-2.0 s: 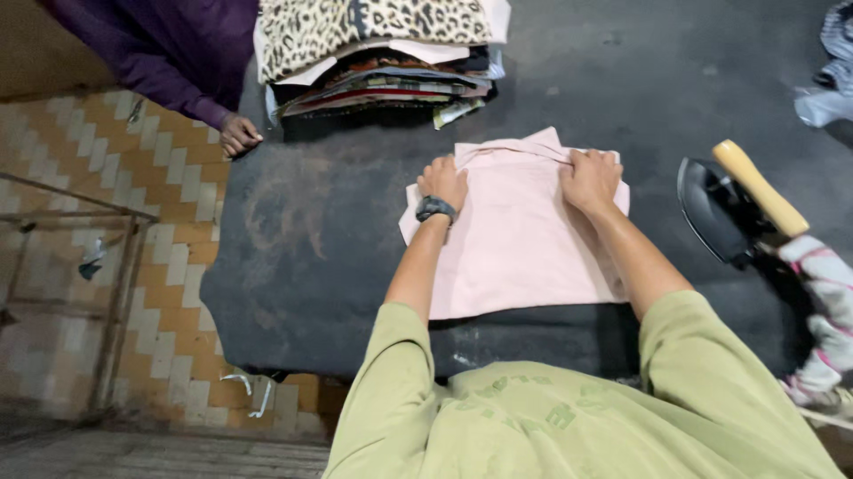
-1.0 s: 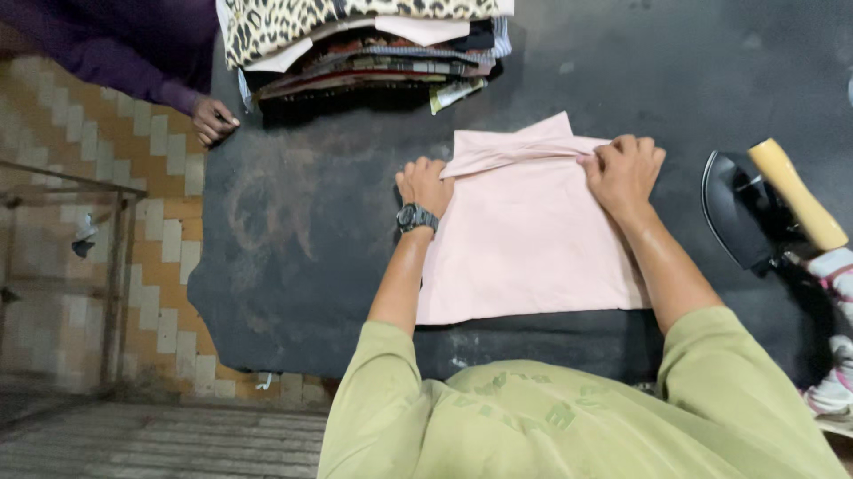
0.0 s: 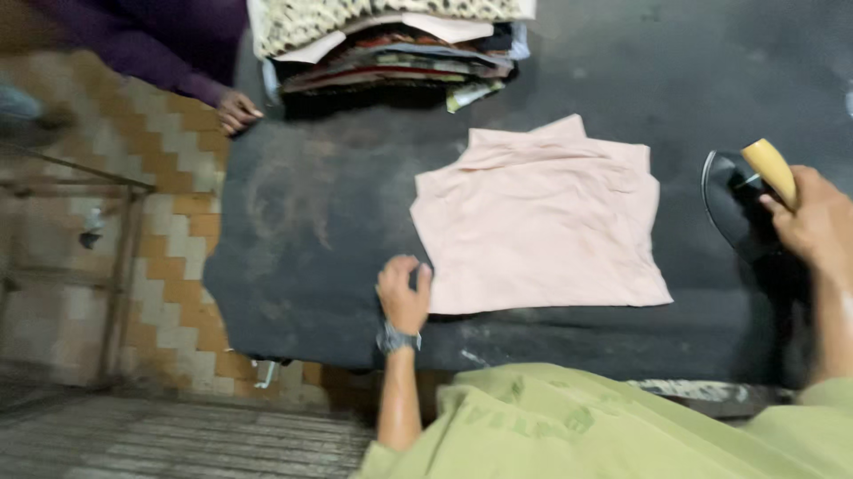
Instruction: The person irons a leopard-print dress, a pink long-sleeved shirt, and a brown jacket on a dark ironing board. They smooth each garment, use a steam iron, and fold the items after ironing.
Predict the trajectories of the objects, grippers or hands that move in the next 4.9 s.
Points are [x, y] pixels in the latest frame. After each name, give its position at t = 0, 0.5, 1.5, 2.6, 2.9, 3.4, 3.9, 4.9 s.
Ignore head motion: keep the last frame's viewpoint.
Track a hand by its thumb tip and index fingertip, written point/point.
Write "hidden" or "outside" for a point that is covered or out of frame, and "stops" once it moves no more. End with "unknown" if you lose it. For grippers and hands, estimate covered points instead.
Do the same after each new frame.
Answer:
steam iron with wooden handle: [752, 197] [483, 160] [632, 302] [489, 291] [597, 254] [718, 245] [570, 172] [776, 199]
left hand: [426, 270]/[416, 263] [434, 307]/[420, 299] [434, 303]/[425, 300] [427, 304]/[420, 301] [415, 278]/[405, 270] [414, 301]/[403, 292] [418, 281]/[405, 269] [444, 259]/[415, 242]
right hand: [757, 192]/[786, 176] [489, 172]/[453, 118] [644, 323]/[622, 247] [517, 303]/[461, 260] [604, 276]/[591, 210] [725, 228]/[748, 219] [562, 181]/[580, 148] [631, 237]/[668, 222]

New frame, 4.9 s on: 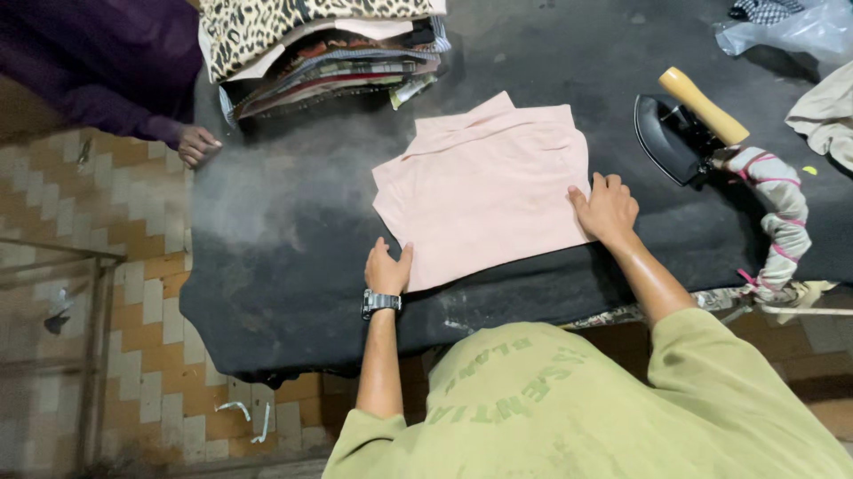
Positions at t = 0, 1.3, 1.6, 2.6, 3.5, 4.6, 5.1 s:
pink long-sleeved shirt: [488, 192] [453, 171] outside outside stops
left hand: [410, 246]/[381, 238] [354, 167]/[368, 159] outside [305, 119]/[280, 109] [433, 252]/[423, 243] [397, 257]/[382, 247] [403, 253]/[389, 243]
right hand: [568, 189]/[596, 171] [566, 119]/[551, 110] outside [455, 141]/[462, 133] [470, 312]/[474, 306] unknown

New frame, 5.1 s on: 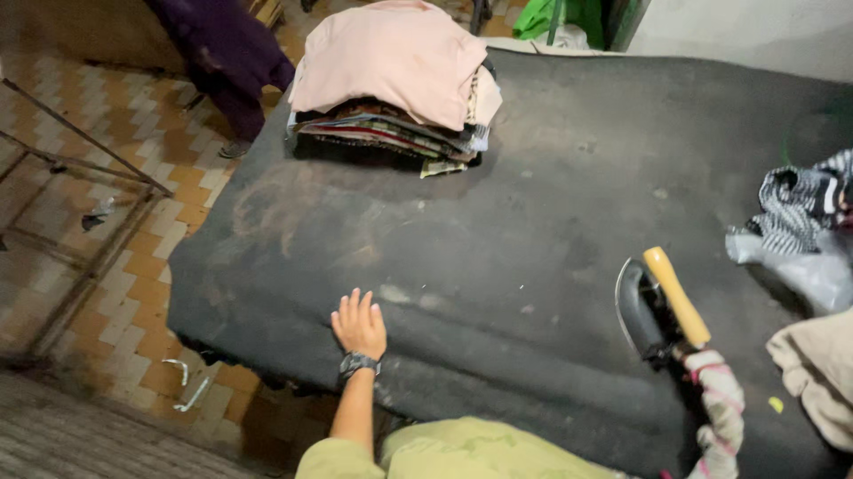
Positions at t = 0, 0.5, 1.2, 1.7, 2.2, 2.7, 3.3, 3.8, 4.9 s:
brown jacket: outside [812, 199] [470, 282] [492, 294] [492, 301] [491, 291] [508, 230] [482, 259] [484, 273]
left hand: [376, 305]/[368, 291] [398, 291]/[381, 270] [362, 250]/[357, 220] [364, 302]/[355, 290] [378, 335]/[381, 331] [351, 298]/[358, 291] [274, 103]/[276, 107] [359, 308]/[355, 305] [412, 334]/[409, 325]

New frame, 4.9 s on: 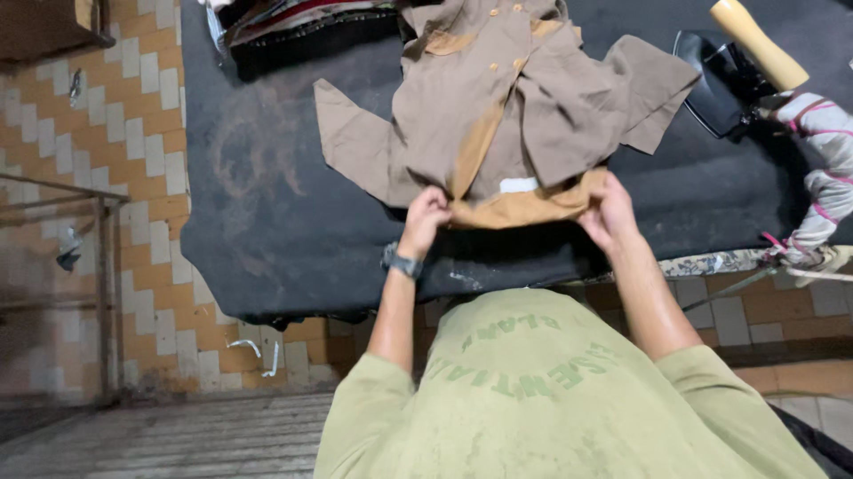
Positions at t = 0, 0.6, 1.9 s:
left hand: [449, 213]/[443, 204] [515, 146]/[526, 135] [459, 228]/[468, 214]
right hand: [589, 178]/[588, 165] [564, 182]/[564, 175] [536, 237]/[573, 207]

